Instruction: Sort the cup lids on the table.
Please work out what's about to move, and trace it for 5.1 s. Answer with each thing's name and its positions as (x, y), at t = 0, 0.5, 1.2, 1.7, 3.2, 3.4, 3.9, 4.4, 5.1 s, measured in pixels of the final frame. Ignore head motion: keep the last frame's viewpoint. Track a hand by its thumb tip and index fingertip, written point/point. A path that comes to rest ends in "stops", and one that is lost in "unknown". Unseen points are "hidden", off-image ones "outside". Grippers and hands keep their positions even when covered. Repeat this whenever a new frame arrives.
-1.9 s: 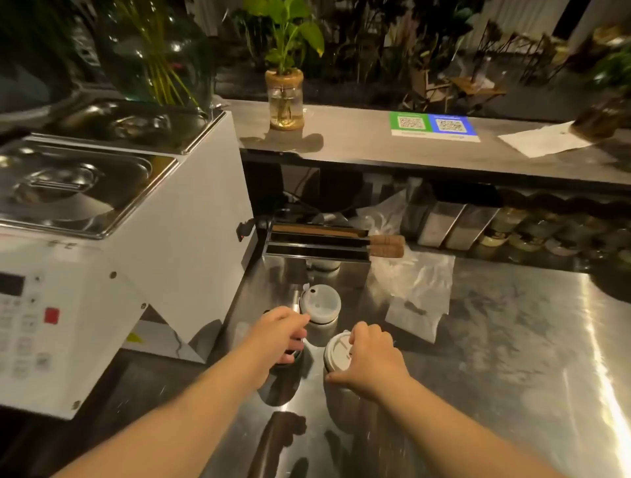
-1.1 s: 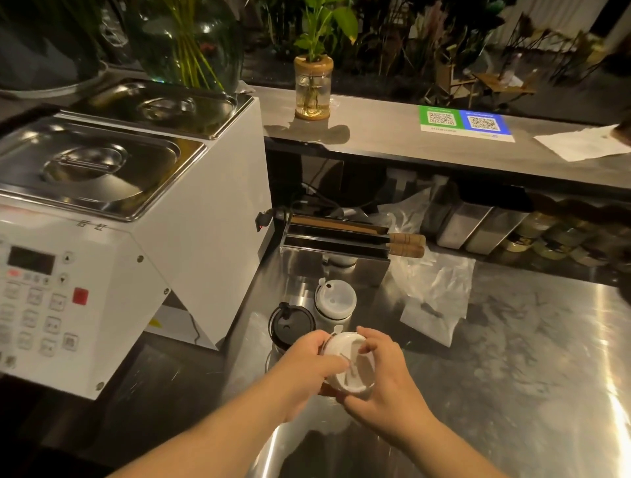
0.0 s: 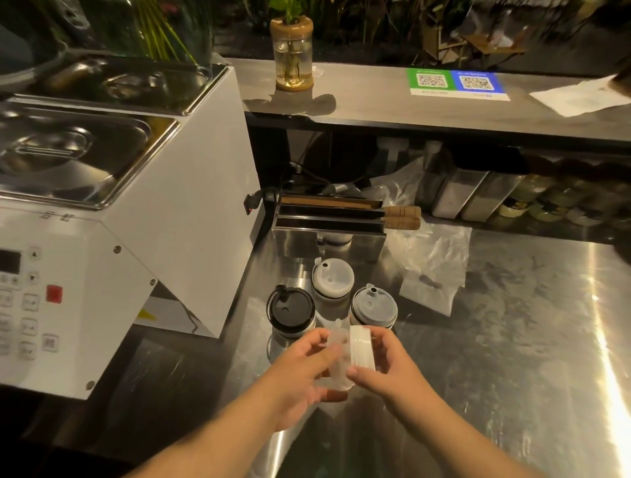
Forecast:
white cup lid stack: (361, 352) (386, 387) (392, 386) stops
translucent cup lid stack: (338, 353) (337, 387) (345, 390) stops
mixed cup lid stack: (374, 309) (374, 309) (368, 305) (361, 312) (276, 384) (278, 386) (282, 389) (314, 385) (354, 370)
left hand: (344, 347)/(348, 341) (325, 393)/(325, 369) (322, 375)/(318, 362) (339, 350)/(333, 350) (285, 385)/(293, 373) (290, 390)/(296, 377) (297, 390)/(295, 376) (323, 384)/(321, 372) (368, 370)/(357, 346)
right hand: (344, 375)/(357, 334) (365, 414)/(386, 379) (345, 328)/(378, 285) (352, 344)/(367, 287) (316, 401)/(349, 369) (315, 403)/(347, 367) (335, 423)/(349, 365) (373, 413)/(379, 379) (350, 404)/(377, 349)

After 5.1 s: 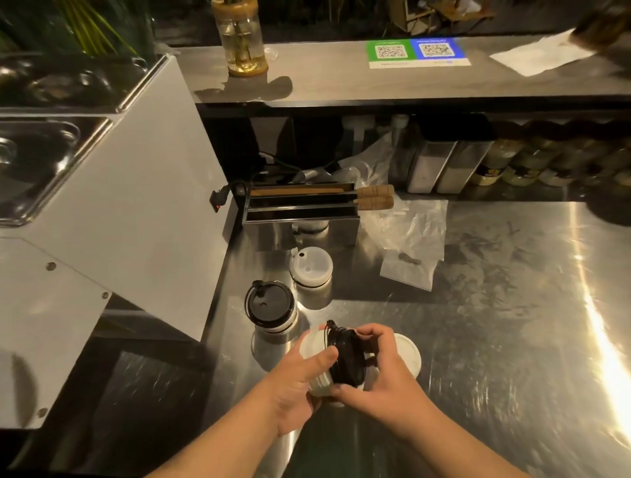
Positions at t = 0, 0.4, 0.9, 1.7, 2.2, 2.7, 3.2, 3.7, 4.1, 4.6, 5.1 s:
mixed cup lid stack: (330, 359) (342, 363) (342, 352) (335, 358) (329, 351) (341, 348) (341, 350) (290, 365) (279, 372) (310, 368) (387, 357)
black cup lid: hidden (430, 349) (452, 355) (459, 358) stops
left hand: (347, 357)/(338, 333) (358, 356)/(353, 333) (366, 350)/(351, 318) (348, 353)/(343, 328) (333, 352)/(335, 324) (350, 352)/(350, 330) (340, 350)/(343, 336) (274, 347)/(283, 351) (274, 369)/(277, 361) (302, 375)/(302, 357) (354, 372)/(350, 357)
right hand: (331, 393)/(355, 334) (408, 374)/(439, 340) (440, 374)/(454, 354) (392, 360)/(415, 308) (382, 378)/(391, 347) (332, 389)/(348, 322) (334, 384)/(353, 319) (334, 380)/(355, 328) (323, 384)/(337, 352) (323, 408)/(331, 364) (378, 391)/(395, 358)

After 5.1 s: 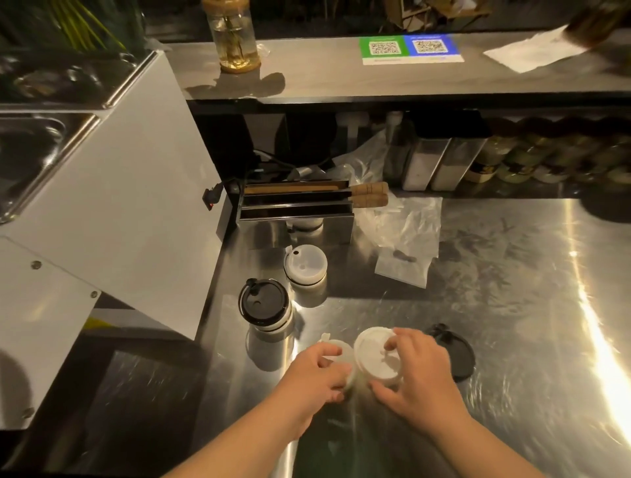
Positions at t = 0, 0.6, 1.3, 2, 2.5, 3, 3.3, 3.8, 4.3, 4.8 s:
mixed cup lid stack: (380, 354) (392, 351) (398, 352) stops
mixed cup lid stack with clear top: (306, 266) (306, 266) (303, 266) (301, 265) (325, 291) (344, 360) (362, 373) (352, 402) (327, 401) (291, 384)
left hand: (347, 369)/(344, 354) (337, 365)/(338, 354) (281, 351)/(278, 343) (249, 345)/(254, 340) (277, 352)/(279, 351) (359, 366)/(354, 335) (390, 381)/(374, 342) (377, 403)/(357, 361) (342, 394)/(332, 363) (298, 370)/(286, 355)
right hand: (371, 388)/(388, 355) (391, 391)/(399, 359) (301, 293)/(316, 254) (298, 291)/(302, 253) (314, 322)/(333, 291) (328, 415)/(355, 349) (368, 422)/(387, 375) (361, 454)/(378, 396) (345, 443)/(363, 389) (320, 388)/(344, 354)

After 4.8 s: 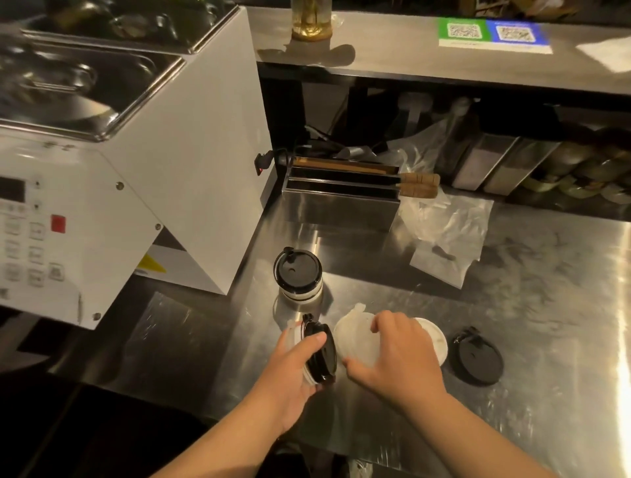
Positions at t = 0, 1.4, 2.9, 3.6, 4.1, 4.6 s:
mixed cup lid stack with clear top: (315, 352) (414, 359) (470, 373) (388, 354) (377, 344) (380, 346)
left hand: (326, 339)/(318, 323) (414, 340)/(399, 322) (442, 355)/(429, 333) (371, 340)/(358, 322) (356, 337)/(346, 311) (355, 331)/(343, 322)
right hand: (345, 361)/(373, 334) (394, 390)/(421, 339) (453, 370)/(468, 335) (416, 366)/(437, 340) (416, 371)/(423, 343) (377, 402)/(373, 359)

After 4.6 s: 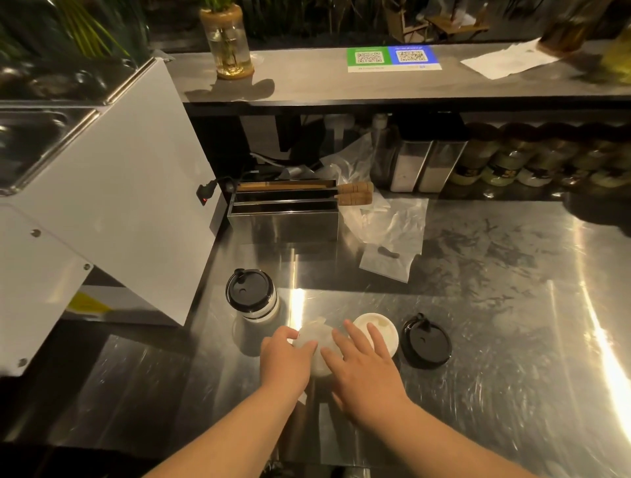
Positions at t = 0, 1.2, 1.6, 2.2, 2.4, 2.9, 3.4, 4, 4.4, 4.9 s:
mixed cup lid stack with black top: (251, 293) (252, 287) (253, 264) (303, 232) (295, 241) (294, 245) (320, 266) (321, 294) (325, 297) (338, 304)
left hand: (310, 338)/(299, 332) (281, 304)/(236, 262) (272, 281)/(245, 239) (295, 222)/(301, 213) (278, 229)/(308, 220) (304, 253)/(310, 225) (331, 269)/(336, 243) (333, 294)/(330, 276) (334, 292)/(332, 283) (356, 312)/(350, 277)
right hand: (336, 403)/(329, 363) (322, 374)/(322, 338) (302, 330)/(303, 302) (312, 238)/(310, 223) (308, 251)/(307, 228) (283, 280)/(318, 226) (317, 301)/(351, 243) (415, 345)/(448, 326) (401, 350)/(431, 330) (346, 339)/(369, 291)

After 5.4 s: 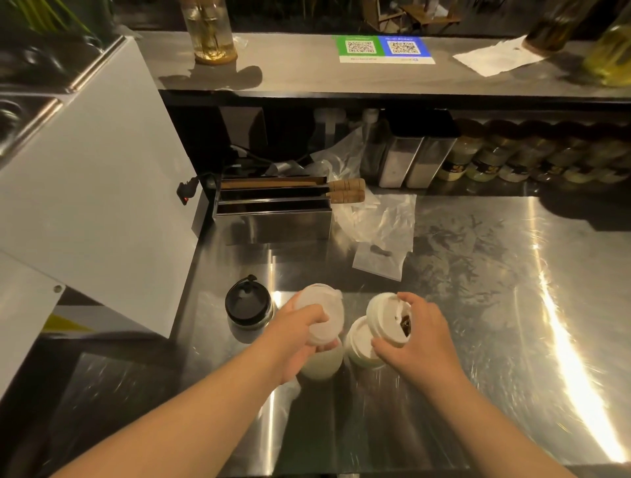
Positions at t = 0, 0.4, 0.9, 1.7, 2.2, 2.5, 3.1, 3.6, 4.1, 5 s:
mixed cup lid stack with black top: (318, 313) (303, 332) (317, 349) (317, 335) (333, 329) (329, 341) (314, 348) (321, 350) stops
white cup lids: (389, 317) (369, 338) (364, 339) (368, 336) stops
black and white cup lid stack: (248, 303) (248, 303) (248, 303) (248, 303) (248, 303) (248, 303) (248, 303) (259, 295) (319, 273) (376, 290)
left hand: (329, 317)/(324, 293) (301, 332)/(295, 321) (300, 351)/(297, 335) (308, 349)/(295, 342) (318, 336)/(314, 349) (262, 338)/(267, 328) (271, 324)/(258, 301) (273, 315)/(250, 275) (333, 294)/(295, 234) (370, 285)/(371, 264)
right hand: (372, 343)/(396, 298) (368, 363)/(373, 327) (364, 360)/(369, 320) (316, 366)/(324, 320) (319, 362)/(332, 304) (314, 367)/(329, 322) (306, 367)/(311, 323) (298, 353)/(301, 314) (341, 283)/(340, 269) (373, 324)/(393, 295)

